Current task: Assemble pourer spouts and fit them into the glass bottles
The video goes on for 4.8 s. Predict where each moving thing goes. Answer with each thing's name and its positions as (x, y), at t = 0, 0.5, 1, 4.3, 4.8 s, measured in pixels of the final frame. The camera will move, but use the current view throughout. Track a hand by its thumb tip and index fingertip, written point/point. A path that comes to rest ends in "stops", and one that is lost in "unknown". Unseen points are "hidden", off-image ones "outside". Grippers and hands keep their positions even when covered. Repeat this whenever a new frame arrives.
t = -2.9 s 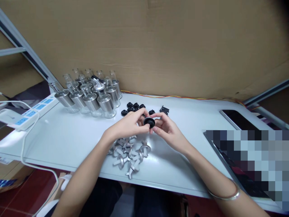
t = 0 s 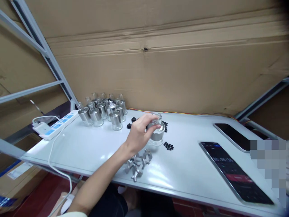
silver pourer spout with black stopper: hidden hidden (222, 131) (164, 123) (164, 125)
glass bottle with steel sleeve: (157, 133) (158, 138) (157, 138) (158, 142) (158, 143)
left hand: (160, 125)/(160, 121) (162, 130)/(161, 126) (161, 132)/(159, 117) (161, 122)/(164, 122) (159, 122)/(164, 122)

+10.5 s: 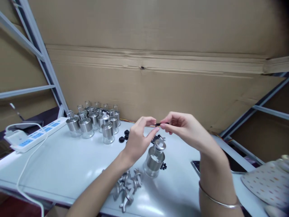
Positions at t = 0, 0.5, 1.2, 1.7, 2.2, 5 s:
silver pourer spout with black stopper: (160, 144) (160, 144) (150, 141) (149, 141) (146, 137) (94, 116)
glass bottle with steel sleeve: (154, 161) (154, 161) (145, 157) (144, 158) (143, 151) hidden
thin black spout flap: (158, 125) (156, 134) (149, 135) (149, 135) (147, 131) hidden
left hand: (158, 131)/(155, 126) (155, 143)/(153, 134) (149, 141)/(149, 136) (149, 141)/(149, 135) (145, 138)/(146, 131) (118, 124)/(122, 125)
right hand: (160, 126)/(163, 129) (156, 135)/(162, 140) (149, 137)/(156, 139) (151, 138)/(156, 142) (151, 133)/(152, 135) unknown

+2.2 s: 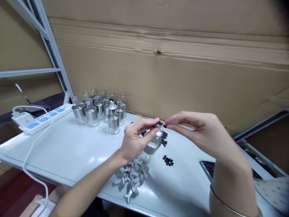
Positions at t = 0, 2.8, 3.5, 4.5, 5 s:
silver pourer spout with black stopper: (158, 131) (100, 103) stops
glass bottle with steel sleeve: (152, 145) hidden (102, 118) stops
thin black spout flap: (162, 124) hidden (98, 98) stops
silver pourer spout: hidden (133, 154) (131, 154) (147, 148) (151, 146)
left hand: (158, 132)/(161, 124) (128, 114)/(132, 116) (125, 153)/(135, 155) (145, 149)/(147, 151) (147, 157)/(157, 155)

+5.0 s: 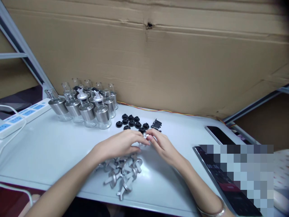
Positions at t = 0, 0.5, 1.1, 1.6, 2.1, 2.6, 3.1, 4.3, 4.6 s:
small black spout tip: hidden hidden hidden (155, 140) (153, 136) (151, 135) stops
left hand: (140, 150)/(151, 147) (142, 151)/(151, 146) (139, 148)/(149, 142) (136, 148)/(147, 144) (136, 147)/(147, 143) (137, 148)/(150, 145) (136, 147)/(149, 144) (140, 145)/(147, 131) (138, 144)/(146, 134)
right hand: (148, 135)/(146, 138) (163, 135)/(162, 137) (164, 143)/(163, 144) (156, 140)/(154, 143) (155, 135)/(154, 139) (151, 136)/(150, 136) stops

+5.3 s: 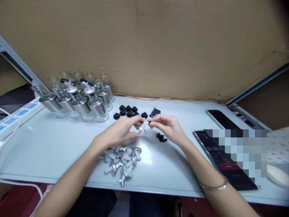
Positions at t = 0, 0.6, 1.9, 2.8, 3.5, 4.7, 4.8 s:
silver pourer spout: (143, 127) (144, 128) (144, 127) (156, 117) (159, 123) (148, 118) (148, 117)
round black stopper: (116, 116) (116, 116) (116, 116) hidden hidden (141, 119) (141, 119)
left hand: (138, 136)/(145, 124) (139, 137)/(148, 123) (142, 137)/(146, 122) (120, 120)/(130, 114) (123, 120)/(127, 122) (139, 123)/(136, 120) (139, 122)/(137, 118)
right hand: (149, 123)/(149, 124) (153, 124)/(150, 123) (159, 111)/(149, 117) (161, 111)/(160, 118) (160, 114)/(159, 121) (155, 113)/(152, 118) (154, 113)/(151, 118)

